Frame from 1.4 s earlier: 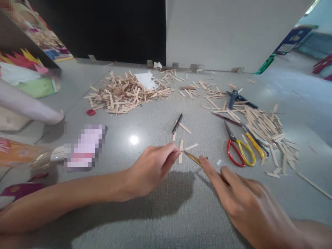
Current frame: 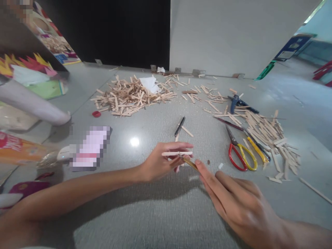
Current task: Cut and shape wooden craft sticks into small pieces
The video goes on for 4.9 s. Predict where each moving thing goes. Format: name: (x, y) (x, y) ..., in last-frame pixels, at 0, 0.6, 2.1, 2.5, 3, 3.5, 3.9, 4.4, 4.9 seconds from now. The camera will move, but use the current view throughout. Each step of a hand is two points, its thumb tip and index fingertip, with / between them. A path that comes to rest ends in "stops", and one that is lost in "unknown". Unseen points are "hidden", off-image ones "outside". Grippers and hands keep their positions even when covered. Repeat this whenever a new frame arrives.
yellow craft knife: (193, 165) (203, 177) (219, 140) (210, 145) (203, 152) stops
wooden craft stick: (177, 154) (177, 152) (192, 149) (186, 141) (185, 138) (187, 139) stops
left hand: (193, 159)/(194, 151) (182, 155)/(176, 166) (188, 156)/(174, 177) (186, 150)/(191, 160) (181, 149)/(187, 158) (184, 151)/(186, 165) stops
right hand: (216, 182)/(196, 164) (210, 178)/(186, 160) (209, 144)/(206, 149) (211, 149)/(202, 150) (215, 158)/(205, 149) (215, 157)/(203, 148) (215, 156)/(205, 148) (216, 156)/(205, 149) (216, 157)/(204, 151)

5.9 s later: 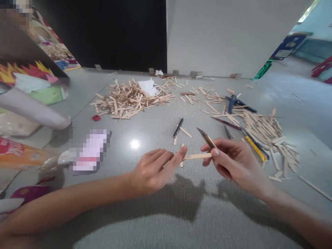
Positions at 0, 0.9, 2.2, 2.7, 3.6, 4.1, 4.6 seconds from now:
yellow craft knife: (210, 142) (209, 147) (201, 147) (198, 155) (206, 150) (201, 155) (201, 152)
wooden craft stick: (194, 157) (193, 164) (189, 165) (185, 162) (187, 154) (186, 158) (185, 160)
left hand: (179, 157)/(190, 150) (189, 168)/(190, 167) (183, 165)/(183, 170) (174, 161)/(178, 164) (179, 152)/(184, 150) (174, 157)/(183, 156) (165, 163)/(180, 163)
right hand: (207, 145)/(200, 154) (200, 153)/(204, 168) (193, 152)/(197, 165) (187, 161)/(192, 168) (193, 154)/(196, 162) (189, 159)/(194, 168) (187, 158)/(191, 166)

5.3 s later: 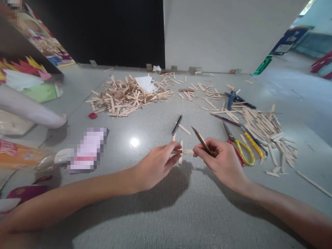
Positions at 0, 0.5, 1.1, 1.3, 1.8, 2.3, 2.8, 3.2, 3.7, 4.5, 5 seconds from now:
yellow craft knife: (203, 143) (199, 144) (198, 153) (197, 157) (189, 160) (190, 160) (194, 156) (197, 147) (191, 149) stops
wooden craft stick: (185, 151) (183, 142) (187, 143) (186, 146) (184, 148) (186, 148) (183, 143) (183, 140) (182, 145) (183, 147) (182, 149)
left hand: (178, 153)/(180, 156) (182, 152)/(182, 155) (175, 154)/(184, 158) (177, 157)/(184, 159) (177, 160)/(178, 168) (185, 154)/(178, 172) (184, 148)/(176, 164) (183, 146)/(180, 157) (184, 149)/(178, 158) (186, 152)/(179, 162) (181, 150)/(177, 158)
right hand: (192, 148)/(198, 158) (205, 148)/(195, 144) (206, 159)/(189, 147) (203, 162)/(187, 147) (196, 167)/(189, 148) (195, 167)/(191, 150) (195, 157)/(181, 148) (195, 147)/(184, 144) (187, 150)/(186, 147) (185, 151)/(189, 149) (185, 149)/(185, 149)

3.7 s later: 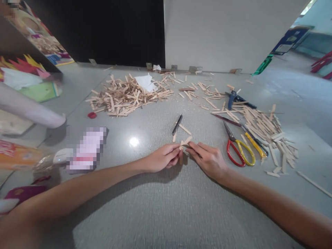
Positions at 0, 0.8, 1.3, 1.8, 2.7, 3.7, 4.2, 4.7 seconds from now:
yellow craft knife: (191, 149) (191, 150) (190, 151) (187, 145) (185, 146) stops
left hand: (185, 149)/(178, 158) (187, 152)/(179, 162) (182, 150)/(177, 158) (178, 147)/(172, 156) (179, 147)/(172, 156) (179, 146)/(172, 155) (175, 145)/(173, 157) (174, 146)/(172, 157)
right hand: (188, 151)/(186, 147) (185, 151)/(189, 149) (186, 149)/(185, 149) (191, 148)/(183, 141) (194, 152)/(183, 141) stops

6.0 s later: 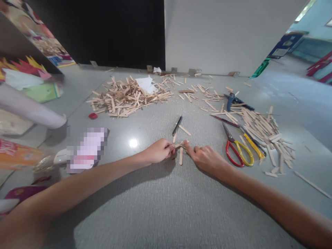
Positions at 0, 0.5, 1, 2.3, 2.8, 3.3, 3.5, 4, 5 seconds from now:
yellow craft knife: (185, 147) (184, 149) (184, 148) (208, 147) (206, 151) (214, 141) (212, 142) (209, 144) (198, 150)
wooden craft stick: (178, 146) (178, 147) (178, 146) (192, 155) (191, 158) (194, 152) (192, 153) (186, 145) (188, 146)
left hand: (178, 146)/(172, 156) (178, 146)/(172, 156) (177, 146)/(172, 155) (187, 157)/(188, 159) (181, 160)/(185, 158) (180, 157)/(187, 160) (185, 155)/(187, 161) (182, 148)/(182, 160) (171, 146)/(171, 160)
right hand: (195, 152)/(183, 143) (194, 153)/(182, 144) (193, 153)/(182, 143) (197, 148)/(214, 163) (190, 153)/(202, 165) (195, 144)/(206, 157) (195, 143)/(205, 157) (207, 146)/(200, 150) (200, 154)/(188, 154)

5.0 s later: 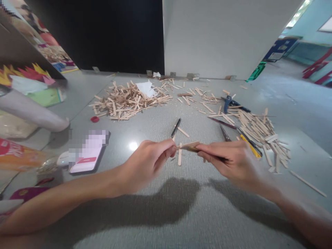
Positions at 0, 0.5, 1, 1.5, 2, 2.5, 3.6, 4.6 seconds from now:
yellow craft knife: (195, 149) (196, 147) (198, 159) (190, 162) (196, 155) (208, 144) (204, 154) (196, 162)
wooden craft stick: (185, 146) (182, 141) (187, 150) (187, 153) (187, 156) (189, 151) (178, 139) (178, 142)
left hand: (169, 146)/(169, 159) (168, 143)/(169, 154) (182, 160)/(183, 170) (187, 164)/(190, 169) (187, 164)/(195, 164) (180, 163)/(188, 160) (180, 152)/(181, 139) (179, 155)/(179, 143)
right hand: (197, 153)/(185, 154) (201, 147)/(191, 147) (194, 156)/(186, 155) (194, 157)/(188, 161) (198, 152)/(196, 155) (190, 144)/(192, 148) (208, 166)/(194, 148) (206, 174)/(189, 151)

